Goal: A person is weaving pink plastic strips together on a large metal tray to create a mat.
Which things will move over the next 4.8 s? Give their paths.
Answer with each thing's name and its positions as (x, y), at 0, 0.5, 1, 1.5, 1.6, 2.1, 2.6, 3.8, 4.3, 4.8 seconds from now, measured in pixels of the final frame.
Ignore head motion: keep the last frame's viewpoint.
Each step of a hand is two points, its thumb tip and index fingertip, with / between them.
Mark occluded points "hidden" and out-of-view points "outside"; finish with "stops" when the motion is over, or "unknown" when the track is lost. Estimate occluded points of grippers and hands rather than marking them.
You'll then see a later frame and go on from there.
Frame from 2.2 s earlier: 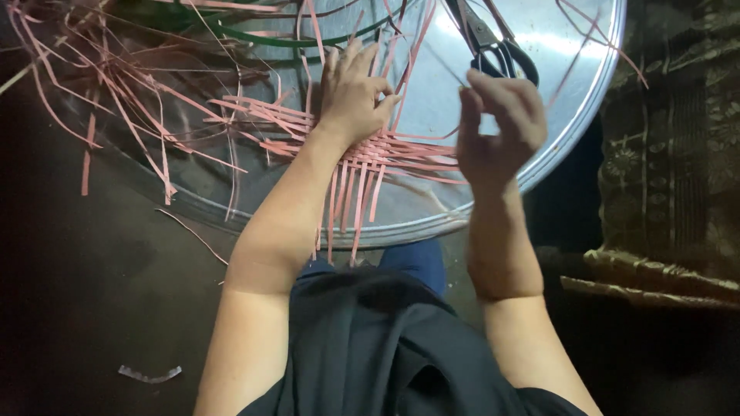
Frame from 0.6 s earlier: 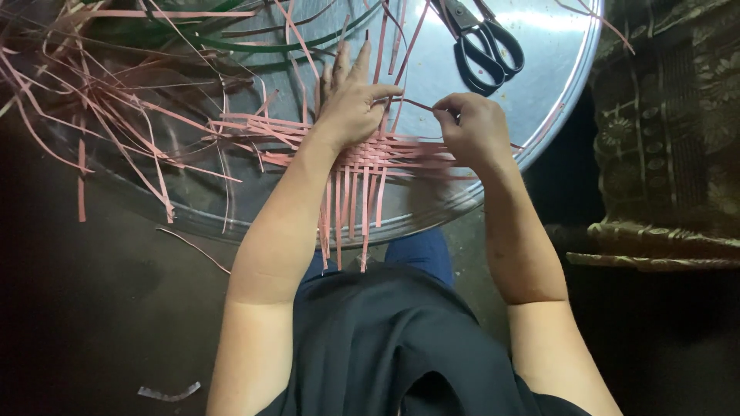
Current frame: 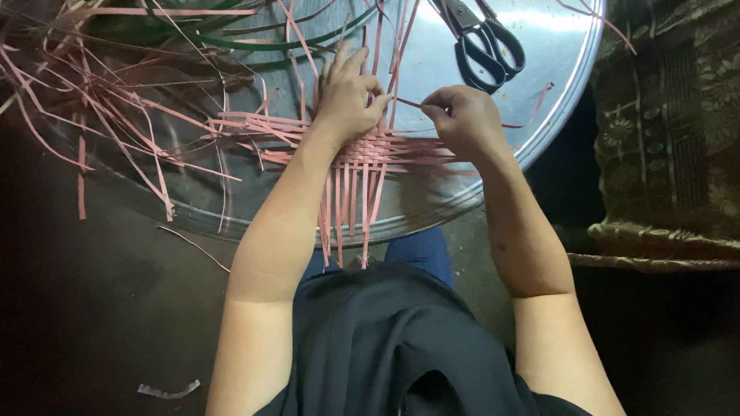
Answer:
woven pink strip mat: (361, 149) (356, 145) (354, 146) (357, 146) (359, 147) (360, 147) (356, 146) (348, 144) stops
single pink plastic strip: (444, 113) (451, 100) (453, 116) (455, 111) (456, 110) (456, 110) (449, 124) (441, 130) stops
left hand: (390, 97)/(380, 108) (370, 90)/(361, 100) (371, 89)/(359, 101) (370, 75)/(366, 85) (368, 77)/(367, 74) (368, 79)/(374, 77) (370, 75)/(360, 104) (345, 65)/(353, 59) (345, 94)/(337, 100) (337, 95)/(330, 104)
right hand: (425, 105)/(421, 108) (402, 97)/(400, 87) (383, 104)/(372, 100) (380, 103)/(378, 103) (381, 104)/(379, 105) (382, 105)/(379, 109) (382, 100)/(380, 107) (371, 104)/(361, 106) (372, 98)/(359, 99) (357, 97)/(362, 101)

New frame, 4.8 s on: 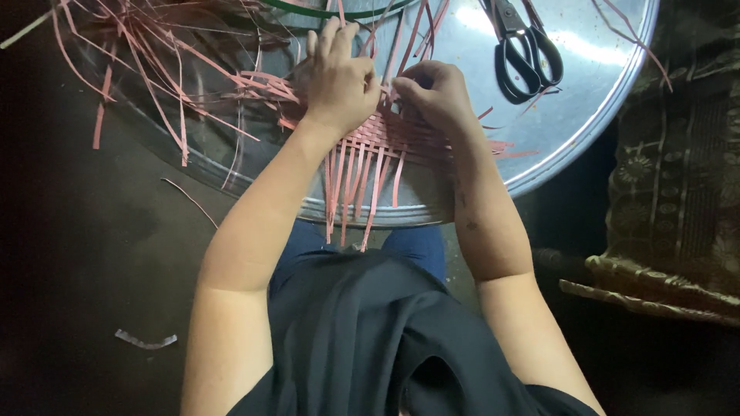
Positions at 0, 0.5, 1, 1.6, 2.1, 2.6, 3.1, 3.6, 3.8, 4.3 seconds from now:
single pink plastic strip: (469, 125) (470, 119) (461, 108) stops
left hand: (374, 74)/(365, 83) (347, 74)/(343, 82) (348, 84)/(347, 90) (375, 86)/(377, 93) (376, 80)/(371, 62) (373, 77)/(372, 46) (384, 76)/(400, 40) (394, 64)/(420, 40) (387, 51)/(416, 21) (384, 50)/(374, 60)
right hand: (394, 80)/(398, 85) (393, 85)/(404, 83) (396, 80)/(397, 76) (389, 95)/(383, 93) (394, 97)/(386, 94) (393, 97)/(385, 93) (394, 96)/(390, 93) (395, 96)/(387, 92) (387, 95)/(387, 96) (398, 100)/(392, 96)

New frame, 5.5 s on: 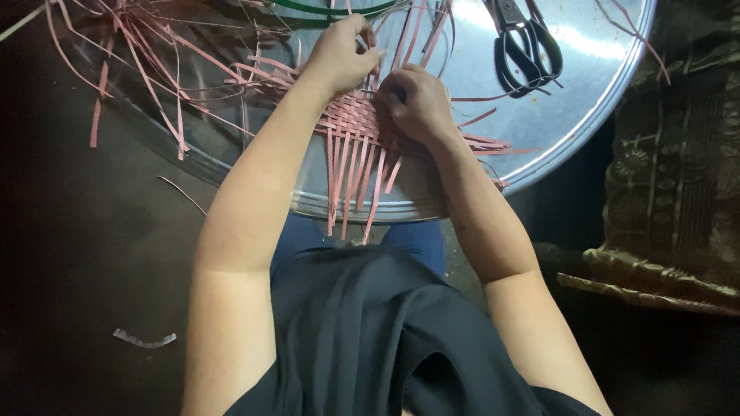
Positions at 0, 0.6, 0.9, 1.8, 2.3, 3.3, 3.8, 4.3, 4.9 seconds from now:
left hand: (382, 51)/(372, 47) (366, 45)/(370, 48) (365, 59)/(365, 59) (361, 97)/(358, 96) (351, 107)/(349, 106) (361, 58)/(360, 37) (365, 55)/(359, 42) (362, 57)/(352, 70) (352, 77)/(354, 81)

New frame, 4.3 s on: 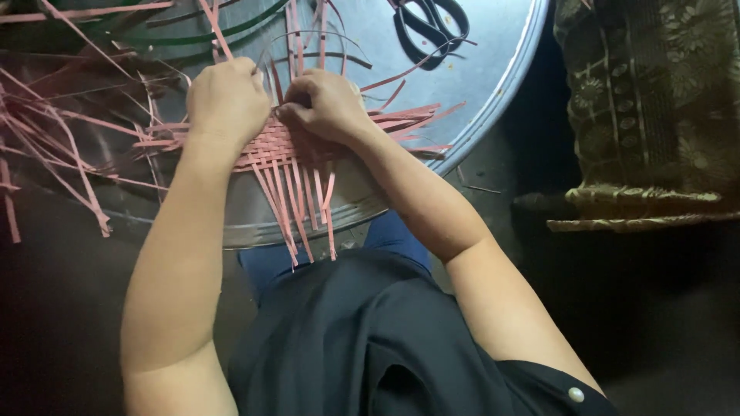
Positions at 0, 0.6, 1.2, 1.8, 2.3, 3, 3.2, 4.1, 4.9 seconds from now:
woven pink strip mat: (280, 141) (283, 144) (287, 147) (284, 147) (294, 146) (297, 144) (300, 143) (295, 143) (293, 142)
single pink plastic strip: (368, 87) (362, 93) (360, 94) (356, 91) (355, 94) (335, 103) (338, 104) (327, 104) (325, 104)
left hand: (254, 75)/(251, 91) (244, 101)/(248, 103) (253, 118)/(250, 123) (253, 121)/(252, 124) (247, 122)/(253, 127) (244, 116)/(256, 102) (246, 113)/(251, 92) (218, 109)/(200, 80) (214, 113)/(197, 85)
right hand: (281, 108)/(289, 105) (280, 114)/(289, 108) (273, 105)/(293, 107) (271, 105)/(263, 104) (296, 105)/(294, 111) (361, 83)/(361, 83) (367, 99)/(363, 100) (367, 104)/(358, 103) (371, 107)/(383, 100)

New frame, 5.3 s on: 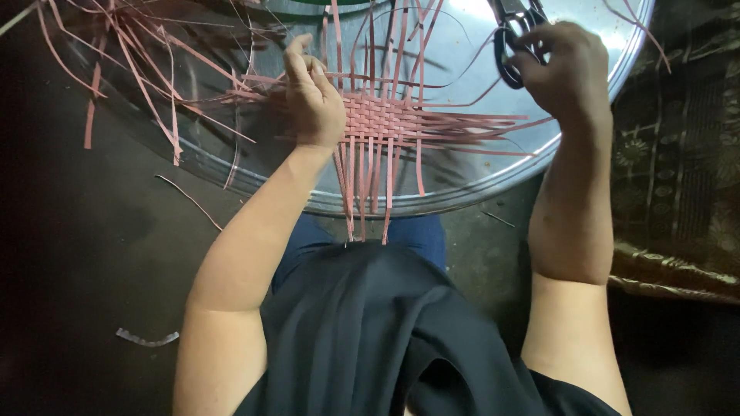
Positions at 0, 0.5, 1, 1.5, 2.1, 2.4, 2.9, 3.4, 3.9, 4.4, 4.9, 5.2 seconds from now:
woven pink strip mat: (372, 118) (374, 119) (360, 120) (353, 117) (354, 119) (358, 119) (353, 119) (363, 120) (382, 124) (382, 121) (378, 117) (380, 116)
single pink plastic strip: (414, 84) (417, 84) (404, 86) (399, 89) (398, 85) (400, 83) (394, 82) (387, 84) (407, 85) (403, 83) (399, 78) (399, 78)
left hand: (308, 71)/(310, 41) (310, 68)/(308, 40) (315, 41)/(321, 43) (342, 40)/(330, 59) (320, 77)/(314, 73) (313, 96)/(303, 88) (319, 68)/(320, 55) (321, 96)/(309, 88) (356, 110)/(354, 79) (419, 153)/(404, 97) (393, 118)/(371, 61) (393, 116)/(366, 63)
right hand: (506, 62)/(510, 45) (362, 84)/(343, 73) (347, 79)/(351, 81) (349, 83)/(355, 84) (352, 80)/(360, 81) (351, 77)/(360, 78) (345, 77)/(348, 78) (406, 72)/(404, 65) (441, 84)/(435, 78) (440, 87)/(432, 92) (444, 86)/(424, 82) (440, 80)/(440, 80)

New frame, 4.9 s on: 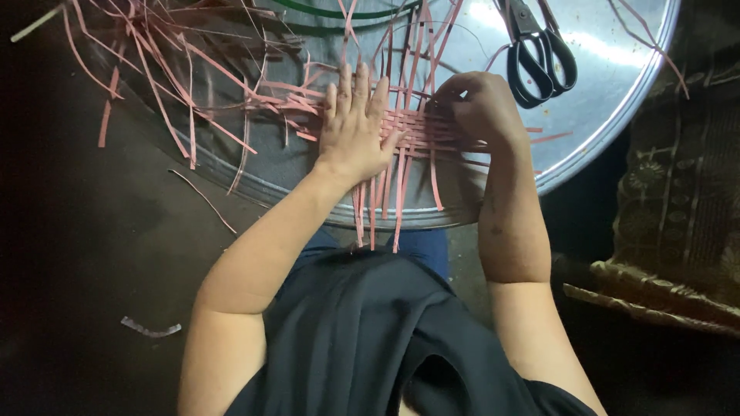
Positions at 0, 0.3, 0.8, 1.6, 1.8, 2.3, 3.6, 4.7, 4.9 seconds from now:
left hand: (401, 131)/(383, 75) (402, 129)/(378, 75) (399, 129)/(381, 81) (399, 130)/(383, 84) (399, 130)/(384, 85) (399, 130)/(390, 88) (400, 137)/(379, 91) (403, 135)/(380, 104) (402, 131)/(379, 103)
right hand: (454, 102)/(434, 97) (450, 96)/(450, 96) (455, 99)/(458, 101) (456, 87)/(455, 90) (451, 92)/(450, 95) (438, 102)/(436, 101) (415, 115)/(416, 104) (416, 113)/(420, 104) (430, 123)/(435, 109)

